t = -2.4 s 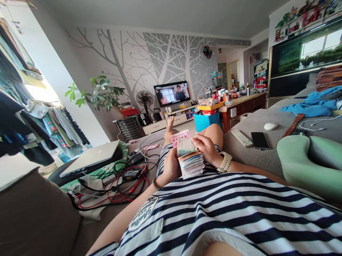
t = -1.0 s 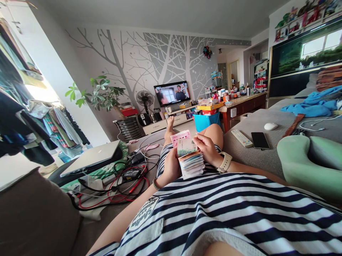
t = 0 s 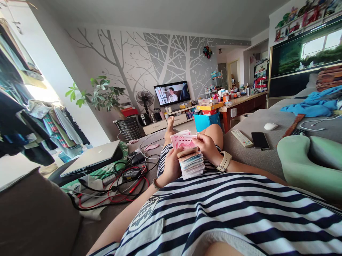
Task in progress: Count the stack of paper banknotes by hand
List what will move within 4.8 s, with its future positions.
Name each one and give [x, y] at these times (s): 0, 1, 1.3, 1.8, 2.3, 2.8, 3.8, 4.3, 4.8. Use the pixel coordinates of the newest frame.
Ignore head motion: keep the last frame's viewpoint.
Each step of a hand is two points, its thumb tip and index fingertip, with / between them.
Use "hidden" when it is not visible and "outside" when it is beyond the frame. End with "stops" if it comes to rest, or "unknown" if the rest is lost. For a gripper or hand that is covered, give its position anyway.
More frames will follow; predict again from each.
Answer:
left hand: [183, 147]/[184, 149] [177, 149]/[181, 153] [177, 152]/[180, 155] [178, 153]/[181, 157] [178, 154]/[181, 157] [179, 154]/[181, 157] [178, 154]/[180, 156] [179, 150]/[181, 153] [179, 149]/[182, 152]

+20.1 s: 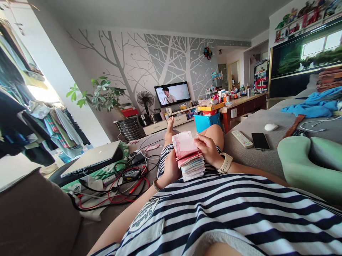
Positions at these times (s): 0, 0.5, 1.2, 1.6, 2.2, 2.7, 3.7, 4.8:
left hand: [182, 154]/[182, 155] [182, 155]/[182, 156] [180, 154]/[182, 156] [180, 154]/[182, 155] [178, 150]/[181, 153] [180, 147]/[185, 149] [180, 156]/[180, 158] unknown

